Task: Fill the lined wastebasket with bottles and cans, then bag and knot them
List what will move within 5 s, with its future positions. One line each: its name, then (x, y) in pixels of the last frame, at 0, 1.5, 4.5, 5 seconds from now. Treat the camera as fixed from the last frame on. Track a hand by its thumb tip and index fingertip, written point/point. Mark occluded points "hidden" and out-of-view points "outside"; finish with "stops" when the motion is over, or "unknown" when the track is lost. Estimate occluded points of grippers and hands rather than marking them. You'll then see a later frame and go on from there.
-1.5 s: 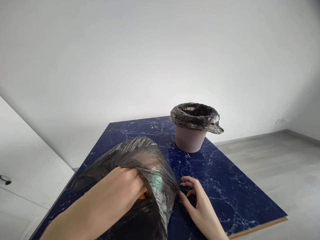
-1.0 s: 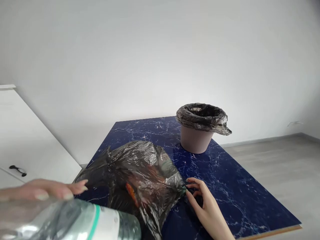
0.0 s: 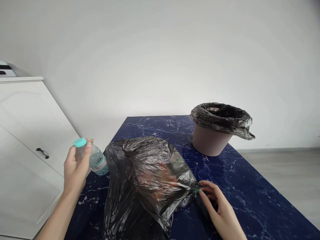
loose black plastic bag: (146, 185) (152, 178) (185, 192) (177, 194)
clear bottle with teal cap: (91, 157) (97, 154) stops
clear bottle with teal cap: hidden hidden (179, 182) (142, 170)
left hand: (92, 143)/(90, 140) (177, 187)/(191, 171) (190, 199)/(201, 174) unknown
right hand: (201, 191)/(201, 183) (202, 190)/(199, 184) (227, 191)/(231, 202) (229, 193)/(235, 201)

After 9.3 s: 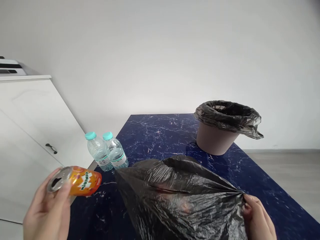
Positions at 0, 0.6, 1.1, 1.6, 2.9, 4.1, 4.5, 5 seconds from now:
loose black plastic bag: (182, 199) (182, 198) (182, 197) (185, 194) (184, 193) (184, 190) (185, 191) (200, 200)
orange soda can: (76, 181) (94, 176) (98, 174) stops
orange soda can: hidden hidden hidden (176, 190) (176, 190) (182, 196) (183, 205) (172, 200)
left hand: (72, 176)/(63, 167) (98, 168)/(84, 164) (93, 177)/(73, 171) unknown
right hand: (240, 195)/(243, 201) (239, 193)/(242, 202) (237, 192)/(240, 200) (235, 191)/(240, 201) (236, 190)/(240, 201) (234, 190)/(240, 201) (234, 190)/(240, 201) (248, 192)/(256, 211)

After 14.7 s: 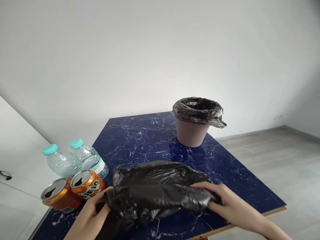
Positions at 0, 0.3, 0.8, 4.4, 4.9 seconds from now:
loose black plastic bag: (160, 192) (160, 189) (159, 185) hidden (173, 190)
left hand: (114, 192)/(117, 192) (120, 184)/(117, 171) (158, 197)/(161, 172) unknown
right hand: (204, 200)/(191, 189) (195, 172)/(201, 184) (187, 171)/(184, 159) unknown

